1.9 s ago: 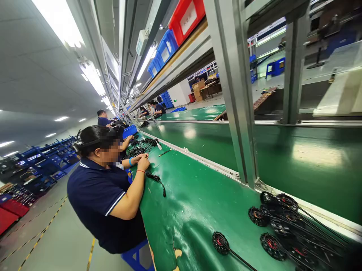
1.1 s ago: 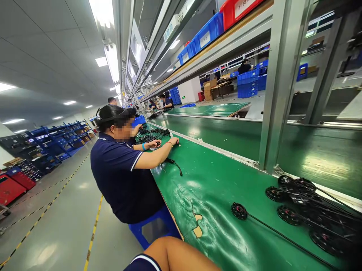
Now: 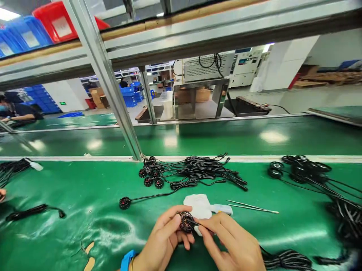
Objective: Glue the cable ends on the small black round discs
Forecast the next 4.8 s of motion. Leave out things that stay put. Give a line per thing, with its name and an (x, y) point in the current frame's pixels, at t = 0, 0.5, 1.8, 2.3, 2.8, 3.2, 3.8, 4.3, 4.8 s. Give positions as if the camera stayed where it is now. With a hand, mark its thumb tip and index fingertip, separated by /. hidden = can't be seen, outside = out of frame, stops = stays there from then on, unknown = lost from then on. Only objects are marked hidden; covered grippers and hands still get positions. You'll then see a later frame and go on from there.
left hand: (183, 214)/(191, 209) (182, 214)/(193, 214) (186, 217)/(190, 207) (191, 224)/(190, 209) (192, 224)/(195, 208) (195, 224)/(194, 213) (196, 228)/(193, 208) (193, 225)/(193, 207) (191, 226)/(191, 208)
right hand: (207, 229)/(199, 224) (206, 233)/(197, 228) (207, 227)/(199, 224) (208, 227)/(204, 229) (205, 227)/(201, 235) (201, 233)/(198, 241) (199, 230)/(197, 239) (198, 230)/(195, 231) (198, 230)/(193, 231)

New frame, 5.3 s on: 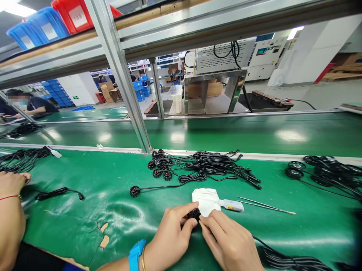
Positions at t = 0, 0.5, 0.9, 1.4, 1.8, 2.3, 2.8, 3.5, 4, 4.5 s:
left hand: (197, 220)/(198, 203) (198, 218)/(199, 202) (203, 217)/(199, 202) (202, 219)/(201, 203) (200, 221)/(202, 204) (201, 215)/(200, 200) (202, 217)/(201, 201) (202, 216)/(200, 198) (200, 222)/(200, 202) (205, 225)/(199, 209)
right hand: (207, 220)/(202, 223) (206, 221)/(207, 226) (208, 222)/(203, 222) (209, 222)/(208, 225) (208, 223)/(206, 227) (210, 219)/(205, 215) (210, 221)/(205, 225) (212, 219)/(207, 223) (210, 219)/(208, 227) (209, 226)/(205, 230)

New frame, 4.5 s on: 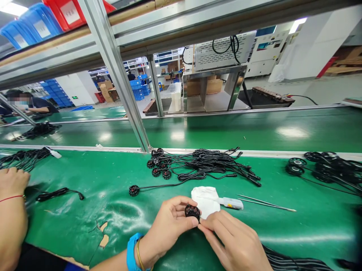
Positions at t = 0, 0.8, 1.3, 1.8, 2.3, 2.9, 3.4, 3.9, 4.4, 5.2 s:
black round disc with cable: (192, 213) (196, 221) (194, 216) (192, 212) stops
small white glue bottle: (232, 203) (233, 204) (240, 192) (239, 196) (239, 197) (242, 197) (249, 212) (245, 218) (250, 201) (230, 202)
left hand: (203, 224)/(198, 207) (206, 232)/(202, 213) (202, 224)/(198, 209) (200, 218)/(196, 205) (202, 219)/(197, 205) (201, 218)/(195, 205) (200, 215)/(194, 203) (201, 215)/(194, 204) (201, 215)/(196, 205) (203, 219)/(196, 206)
right hand: (207, 225)/(204, 229) (225, 202)/(223, 201) (226, 188)/(225, 187) (225, 193)/(227, 192) (225, 195)/(227, 193) (227, 194)/(228, 193) (229, 205)/(232, 209) (227, 214)/(227, 212) (231, 197)/(232, 197) (210, 222)/(207, 220)

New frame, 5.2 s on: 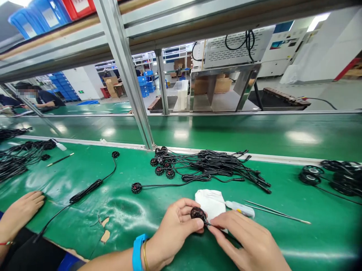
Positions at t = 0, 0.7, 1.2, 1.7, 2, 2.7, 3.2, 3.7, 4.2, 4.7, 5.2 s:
black round disc with cable: (198, 215) (200, 218) (198, 221) (199, 215) (198, 216) (199, 223) (198, 222) (197, 221) (198, 222) (195, 219) (193, 211)
metal tweezers: (277, 212) (277, 212) (277, 212) (277, 212) (277, 212) (267, 209) (258, 210) (234, 233) (234, 235) (224, 238) (302, 214)
left hand: (209, 224)/(201, 209) (209, 226)/(204, 211) (203, 233)/(205, 216) (210, 225)/(205, 203) (207, 226)/(203, 209) (205, 235)/(207, 221) (204, 233)/(206, 219) (204, 233)/(207, 221) (206, 235)/(208, 221) (208, 232)/(206, 219) (209, 223)/(200, 208)
right hand: (217, 228)/(213, 226) (215, 229)/(212, 229) (214, 234)/(213, 238) (209, 220)/(215, 235) (211, 222)/(213, 233) (271, 212)/(263, 209) (251, 211)/(250, 205) (231, 232)/(226, 233) (232, 234)/(226, 234) (232, 239)/(224, 241) (259, 198)/(248, 194)

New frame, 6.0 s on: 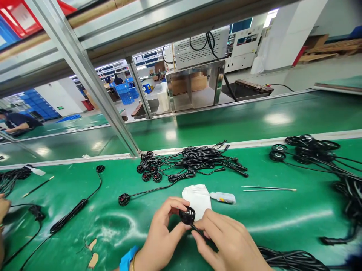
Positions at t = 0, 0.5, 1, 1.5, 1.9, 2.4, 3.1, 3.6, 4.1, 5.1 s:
black round disc with cable: (187, 215) (183, 230) (179, 265) stops
black round disc with cable: (124, 199) (124, 199) (122, 200) (117, 183) (175, 212) (175, 206) (181, 212) (183, 213) stops
left hand: (191, 221)/(187, 213) (177, 212)/(180, 196) (127, 204)/(125, 192) (130, 183)/(128, 174) (178, 221)/(179, 204) (178, 214)/(180, 194) (182, 215)/(185, 197) (181, 211)/(187, 197) (183, 215)/(190, 204) (181, 212)/(187, 201)
right hand: (200, 229)/(197, 232) (198, 231)/(196, 240) (196, 182)/(194, 181) (202, 163)/(196, 161) (298, 246)/(291, 243) (191, 214)/(191, 223) (201, 221)/(197, 226) (199, 221)/(197, 229) (194, 218)/(194, 220) (197, 222)/(194, 226)

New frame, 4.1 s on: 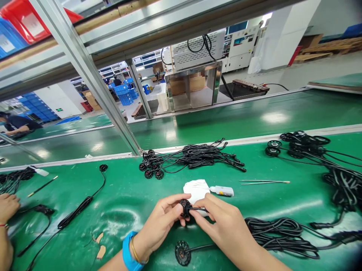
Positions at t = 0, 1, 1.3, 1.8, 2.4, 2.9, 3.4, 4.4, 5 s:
left hand: (185, 206)/(191, 197) (183, 203)/(188, 195) (186, 204)/(191, 194) (192, 210)/(193, 195) (188, 211)/(193, 202) (186, 204)/(189, 201) (184, 210)/(190, 195) (188, 211)/(193, 198) (185, 207)/(191, 194)
right hand: (195, 208)/(195, 211) (198, 212)/(195, 216) (198, 211)/(198, 218) (198, 211)/(199, 221) (195, 213)/(196, 221) (196, 215)/(192, 213) (199, 213)/(200, 224) (199, 209)/(196, 214) (198, 211)/(196, 214)

